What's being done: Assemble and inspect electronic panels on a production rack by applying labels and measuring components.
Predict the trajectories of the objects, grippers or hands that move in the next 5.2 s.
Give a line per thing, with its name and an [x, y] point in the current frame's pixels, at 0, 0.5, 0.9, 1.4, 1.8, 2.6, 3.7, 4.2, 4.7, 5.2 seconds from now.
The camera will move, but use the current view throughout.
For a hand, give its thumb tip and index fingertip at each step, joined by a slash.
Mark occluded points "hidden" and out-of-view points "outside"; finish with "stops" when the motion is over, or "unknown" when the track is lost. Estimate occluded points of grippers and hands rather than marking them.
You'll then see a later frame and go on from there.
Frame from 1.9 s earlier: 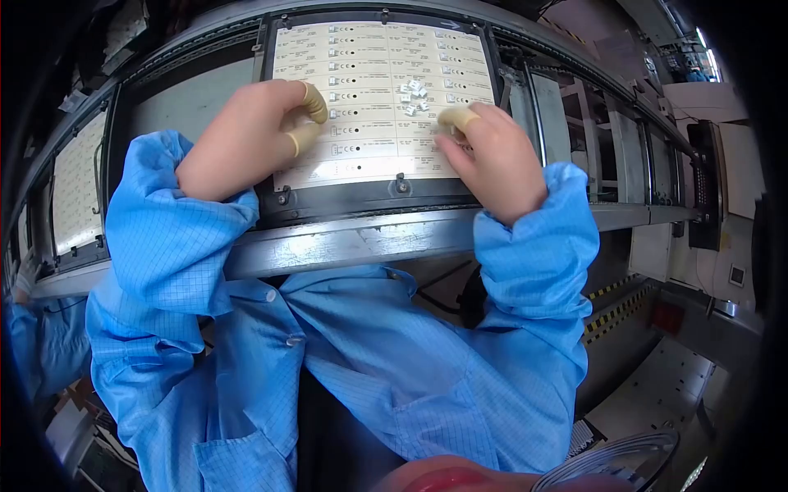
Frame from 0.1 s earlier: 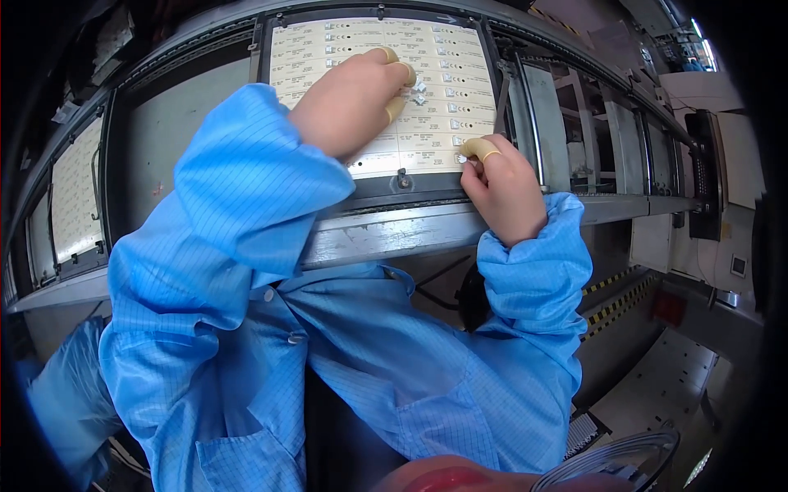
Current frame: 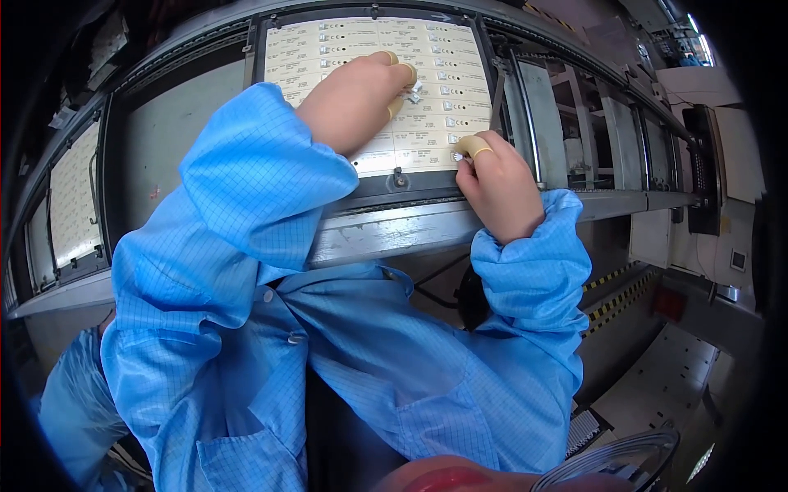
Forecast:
left hand: [396, 97]/[403, 83] [394, 97]/[403, 84] [311, 112]/[314, 97] [303, 156]/[317, 139] [322, 152]/[328, 138] [324, 155]/[332, 141] [133, 228]/[132, 210] [133, 227]/[134, 213] [179, 151]/[235, 137] [107, 221]/[108, 196]
right hand: [468, 161]/[464, 147] [466, 162]/[462, 146] [464, 165]/[460, 149] [426, 113]/[421, 96] [424, 110]/[421, 98] [433, 144]/[427, 122] [371, 182]/[355, 158] [427, 84]/[428, 72] [328, 95]/[320, 75] [162, 234]/[131, 217]

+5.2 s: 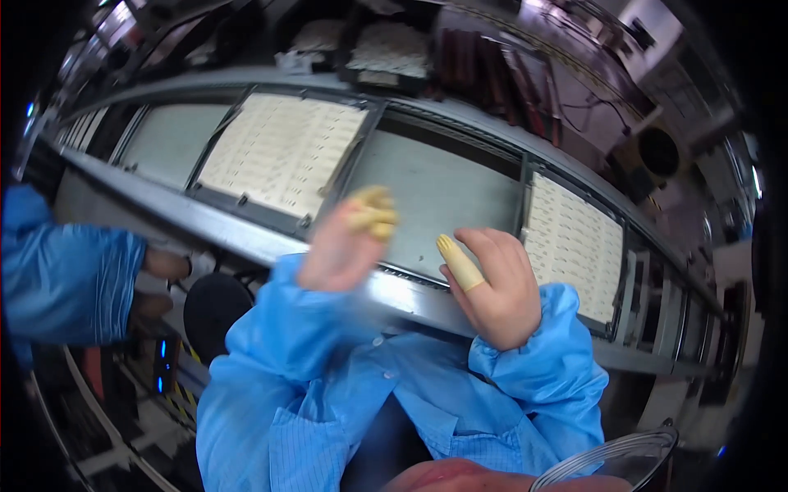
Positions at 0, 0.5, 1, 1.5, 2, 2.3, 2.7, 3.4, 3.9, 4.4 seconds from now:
long dark red strip: hidden hidden [520, 112] [618, 243] [605, 255] [607, 257] [608, 266] [607, 262] [624, 269] [624, 269]
left hand: [370, 209]/[383, 191] [277, 177]/[282, 156] [412, 142]/[430, 138] [608, 235]/[601, 227] [586, 245]/[613, 227] [586, 253]/[611, 243] [587, 259]/[612, 246] [586, 258]/[611, 244] [540, 154]/[553, 141] [493, 105]/[507, 102]
right hand: [462, 269]/[455, 240] [488, 90]/[500, 81] [516, 169]/[526, 135] [599, 292]/[621, 264] [595, 280]/[607, 261] [595, 281]/[608, 259] [618, 300]/[628, 289] [605, 267]/[609, 268] [609, 361]/[637, 351] [616, 366]/[663, 348]

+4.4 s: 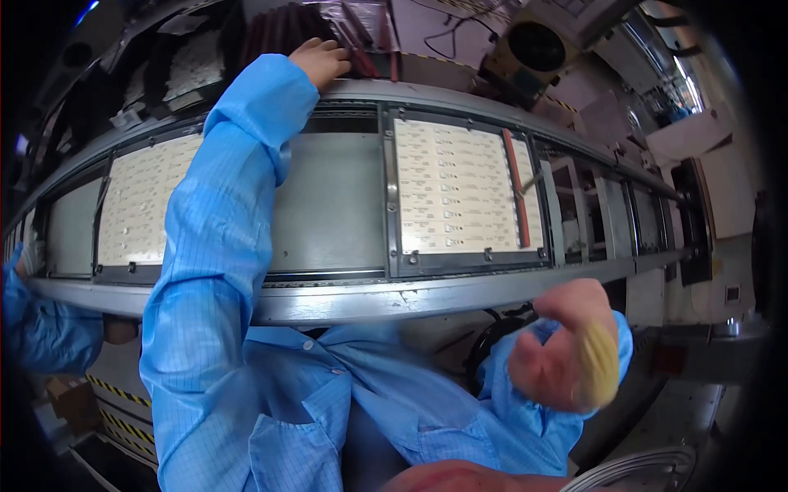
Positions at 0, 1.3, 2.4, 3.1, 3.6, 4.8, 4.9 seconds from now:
cream circuit panel in black carrier: [470, 187] [470, 187] [477, 195] [478, 191] [499, 192] [475, 191] [475, 191]
cream circuit panel in black carrier: [145, 199] [145, 199] [145, 199] [163, 195] [187, 198] [180, 203] [180, 203]
metal clamp lever: [390, 172] [396, 170] [434, 194] stops
left hand: [328, 69]/[344, 60] [403, 138]/[383, 130] [304, 188]/[312, 152] [97, 239]/[96, 247] [115, 239]/[119, 249] [160, 92]/[166, 84] [153, 98]/[159, 88]
right hand: [505, 332]/[560, 310] [450, 200]/[459, 188] [443, 205]/[461, 190] [436, 234]/[456, 206] [453, 184]/[469, 148] [308, 156]/[313, 131] [305, 157]/[312, 133]

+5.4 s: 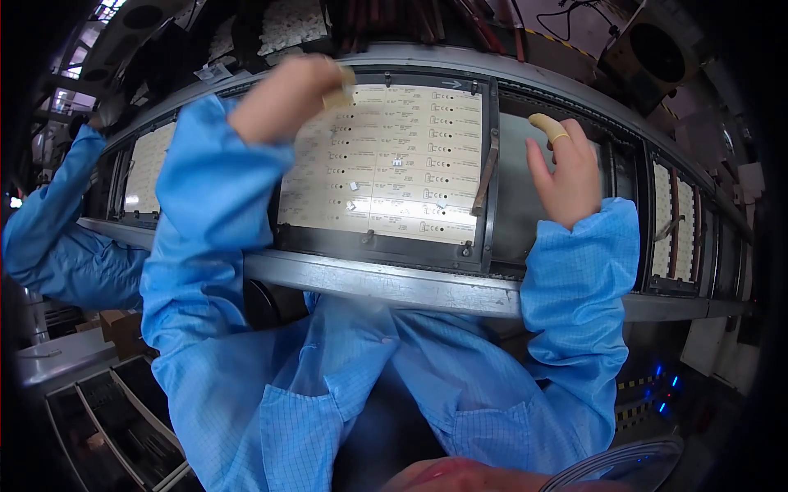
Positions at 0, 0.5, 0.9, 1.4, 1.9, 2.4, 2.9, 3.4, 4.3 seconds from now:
left hand: [335, 92]/[344, 73] [354, 144]/[362, 118] [345, 125]/[358, 112] [352, 106]/[355, 95] [335, 84]/[341, 76] [330, 86]/[337, 76] [338, 95]/[345, 86] [341, 93]/[348, 83] [328, 129]/[340, 112]
right hand: [528, 141]/[534, 118] [402, 164]/[402, 149] [444, 103]/[443, 96] [454, 89]/[454, 82] [449, 91]/[452, 84] [445, 98]/[446, 89] [397, 152]/[390, 143] [423, 140]/[416, 125] [450, 107]/[452, 102]

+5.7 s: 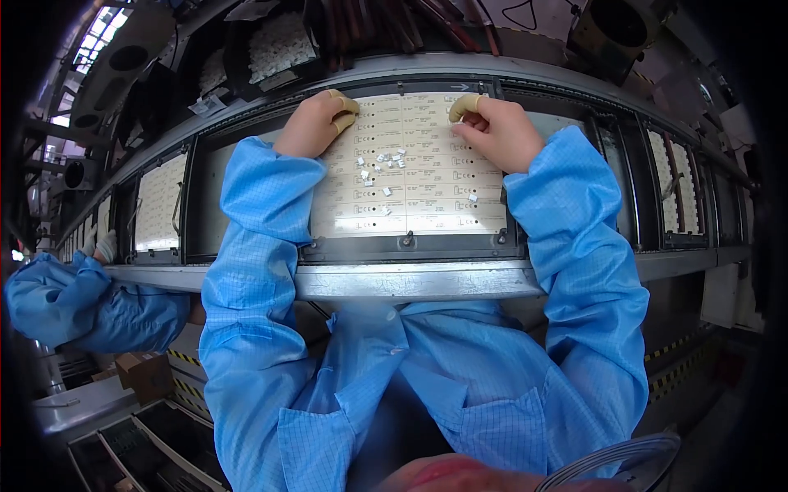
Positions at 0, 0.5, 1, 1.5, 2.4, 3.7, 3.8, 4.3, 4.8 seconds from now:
left hand: [352, 116]/[356, 105] [359, 116]/[361, 108] [351, 134]/[357, 121] [346, 163]/[354, 151] [331, 117]/[335, 107] [343, 154]/[346, 140] [345, 166]/[350, 153] [353, 173]/[354, 163] [338, 144]/[344, 131]
right hand: [456, 131]/[455, 118] [468, 127]/[461, 115] [456, 121]/[454, 116] [437, 130]/[426, 113] [442, 138]/[433, 129] [447, 131]/[448, 124] [449, 130]/[449, 125] [451, 131]/[450, 126] [437, 142]/[434, 130]

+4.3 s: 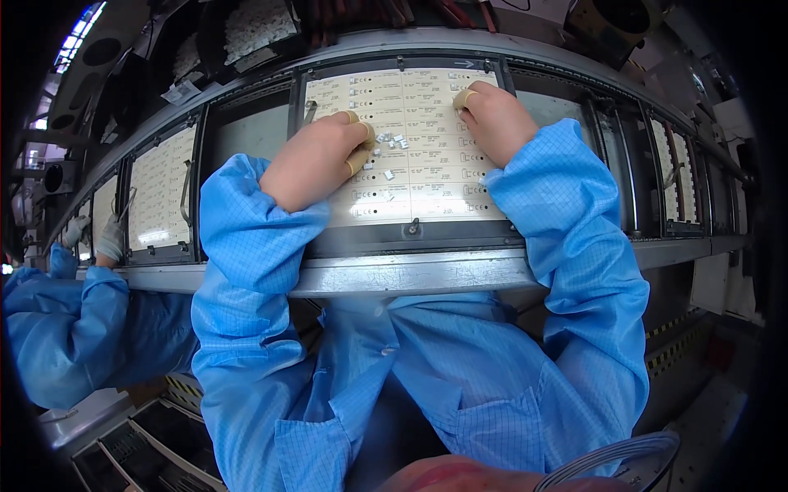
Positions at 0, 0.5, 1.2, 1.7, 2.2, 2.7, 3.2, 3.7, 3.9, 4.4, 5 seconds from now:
left hand: [367, 154]/[366, 144] [348, 123]/[355, 109] [340, 119]/[343, 106] [338, 121]/[342, 114] [341, 121]/[345, 112] [363, 135]/[372, 118] [365, 139]/[367, 125] [346, 125]/[350, 118] [345, 123]/[351, 112] [352, 126]/[355, 116] [344, 131]/[346, 124]
right hand: [465, 111]/[462, 105] [453, 122]/[448, 109] [429, 134]/[427, 124] [469, 117]/[460, 106] [468, 118]/[463, 109] [461, 123]/[458, 117] [464, 123]/[460, 117] [465, 125]/[461, 118] [463, 127]/[458, 117] [406, 136]/[399, 128] [404, 134]/[397, 122]

